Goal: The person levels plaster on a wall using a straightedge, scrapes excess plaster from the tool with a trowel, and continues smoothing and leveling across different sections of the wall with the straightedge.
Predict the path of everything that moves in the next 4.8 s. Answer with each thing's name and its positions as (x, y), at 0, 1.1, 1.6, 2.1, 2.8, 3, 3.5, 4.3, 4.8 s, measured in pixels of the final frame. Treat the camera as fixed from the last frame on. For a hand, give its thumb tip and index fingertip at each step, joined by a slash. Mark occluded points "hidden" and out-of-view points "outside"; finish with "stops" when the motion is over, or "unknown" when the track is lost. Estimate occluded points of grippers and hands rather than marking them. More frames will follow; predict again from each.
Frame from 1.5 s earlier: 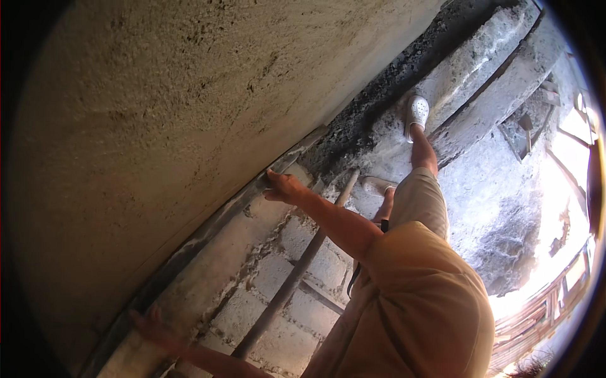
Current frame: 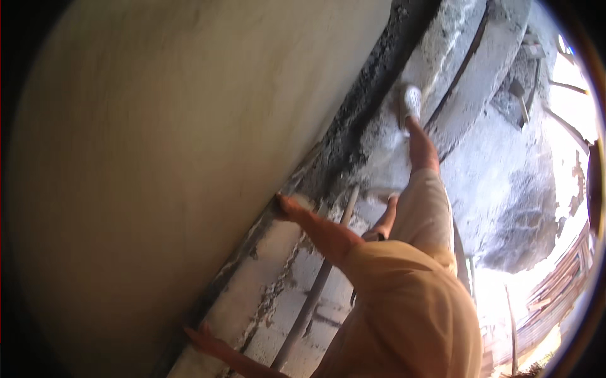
long metal straightedge: (241, 251) (243, 251) (279, 194) (292, 123) (261, 221) (256, 230) (301, 128) (286, 180) (258, 225)
left hand: (197, 329)/(184, 326) (183, 344)/(180, 346) (218, 272)/(221, 268) (211, 245)/(221, 232) (196, 304)/(202, 302) (191, 314)/(198, 311) (237, 219)/(243, 216) (216, 273)/(225, 266) (194, 318)/(203, 315)
right hand: (274, 220)/(276, 195) (273, 220)/(273, 201) (317, 131)/(315, 140) (351, 54)/(343, 68) (298, 167)/(293, 172) (286, 182)/(290, 184) (354, 65)/(349, 78) (328, 125)/(320, 136) (277, 202)/(284, 182)

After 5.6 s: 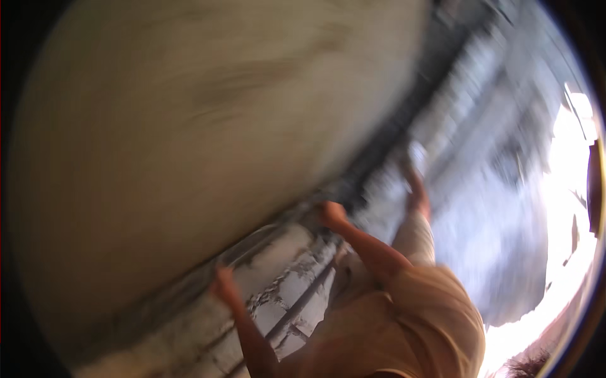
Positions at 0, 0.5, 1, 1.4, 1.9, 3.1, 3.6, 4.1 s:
long metal straightedge: (265, 236) (156, 231) (188, 208) (288, 204) (368, 126) (364, 115) (384, 93) (364, 120)
left hand: (230, 270)/(219, 262) (241, 240)/(244, 244) (279, 251)/(268, 244) (333, 227)/(334, 236) (358, 161)/(370, 151) (337, 163)/(351, 155) (358, 143)/(373, 134) (344, 164)/(356, 156)
right hand: (320, 212)/(321, 209) (213, 279)/(191, 260) (216, 277)/(215, 254) (270, 193)/(303, 177) outside outside outside (386, 0)/(394, 9)

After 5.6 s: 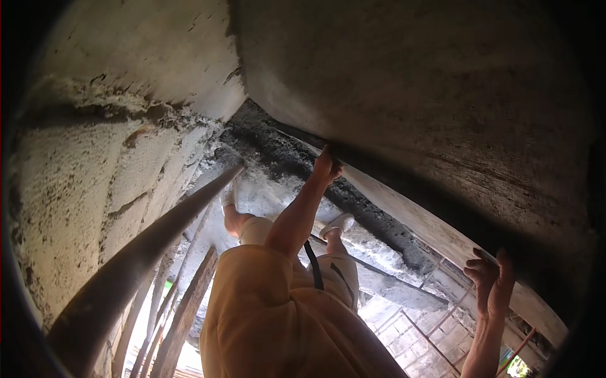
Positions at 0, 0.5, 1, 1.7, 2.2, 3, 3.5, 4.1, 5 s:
long metal straightedge: (417, 194) (407, 192) (400, 189) (386, 175) (402, 188) (409, 184) (413, 189) (453, 189) (421, 225)
left hand: (329, 143)/(340, 150) (308, 139)/(320, 144) (304, 133)/(313, 140) (291, 123)/(304, 129) (308, 135)/(318, 144) (304, 118)/(319, 131) (299, 118)/(314, 130) (361, 134)/(371, 144) (331, 162)/(340, 171)
right hand: (506, 251)/(490, 246) (500, 251)/(486, 245) (499, 247)/(485, 240) (498, 252)/(484, 242) (504, 251)/(488, 245) (530, 287)/(519, 274) (517, 275)/(508, 265) (546, 320)/(546, 319) (511, 298)/(507, 290)

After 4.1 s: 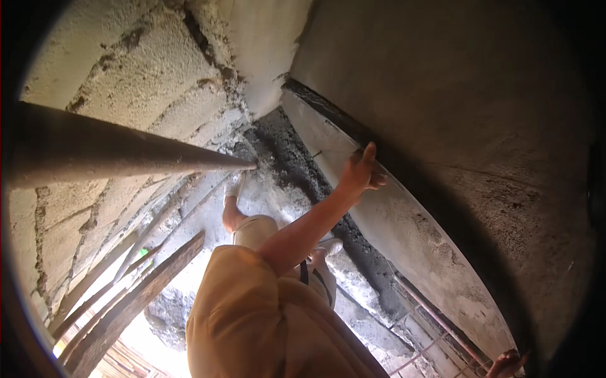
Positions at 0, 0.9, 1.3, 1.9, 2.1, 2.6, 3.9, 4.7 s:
long metal straightedge: (440, 210) (407, 245) (406, 230) (414, 243) (401, 230) (404, 214) (415, 274) (387, 245)
left hand: (372, 146)/(378, 159) (340, 178)/(346, 189) (343, 167)/(347, 178) (354, 177)/(359, 188) (337, 164)/(343, 174) (332, 141)/(336, 153) (360, 210)/(363, 215) (360, 211)/(355, 209)
right hand: (518, 362)/(519, 360) (484, 330)/(481, 323) (480, 312)/(473, 306) (490, 338)/(489, 331) (476, 307)/(470, 301) (484, 306)/(476, 298) outside/(485, 368) (438, 308)/(434, 304)

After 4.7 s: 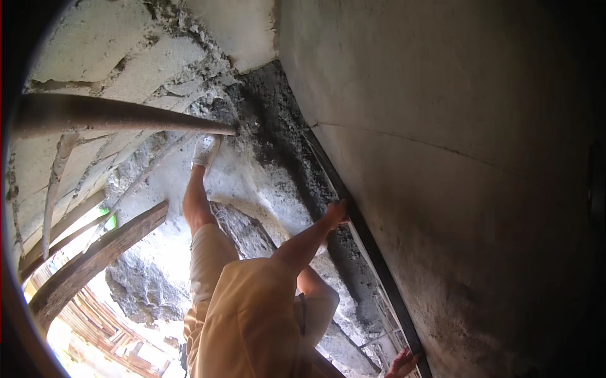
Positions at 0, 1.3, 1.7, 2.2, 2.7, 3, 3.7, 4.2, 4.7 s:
long metal straightedge: (377, 265) (366, 255) (361, 242) (355, 223) (361, 232) (365, 239) (365, 234) (388, 287) (384, 311)
left hand: (350, 210)/(345, 206) (337, 196)/(339, 200) (329, 184)/(332, 189) (319, 151)/(320, 157) (326, 158)/(323, 163) (336, 174)/(332, 180) (325, 156)/(327, 159) (366, 240)/(365, 235) (363, 267)/(359, 269)
right hand: (421, 355)/(417, 349) (406, 336)/(404, 328) (401, 321)/(402, 315) (391, 303)/(393, 298) (398, 312)/(396, 303) (402, 321)/(400, 311) (401, 317)/(401, 308) (423, 373)/(421, 365) outside

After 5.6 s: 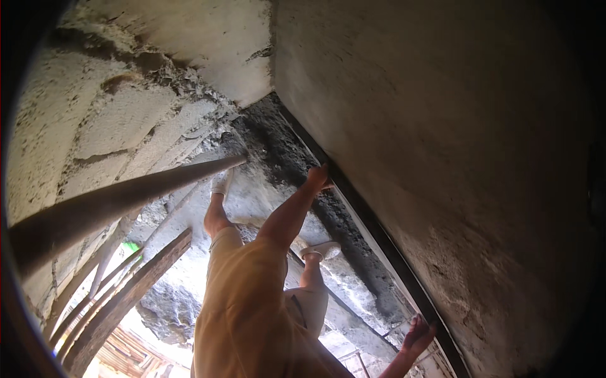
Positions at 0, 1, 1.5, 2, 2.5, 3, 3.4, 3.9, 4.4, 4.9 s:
long metal straightedge: (381, 241) (405, 265) (473, 310) (395, 342) (407, 363) (408, 365) (413, 377) outside outside outside
left hand: (329, 163)/(331, 170) (347, 174)/(350, 183) (437, 255)/(429, 252) (314, 209)/(313, 193) (356, 174)/(358, 162) (354, 179)/(352, 166) (390, 205)/(381, 166) (412, 229)/(402, 167) (383, 292)/(391, 265) unknown
right hand: (439, 324)/(432, 315) (455, 349)/(450, 343) outside outside outside outside outside outside outside outside

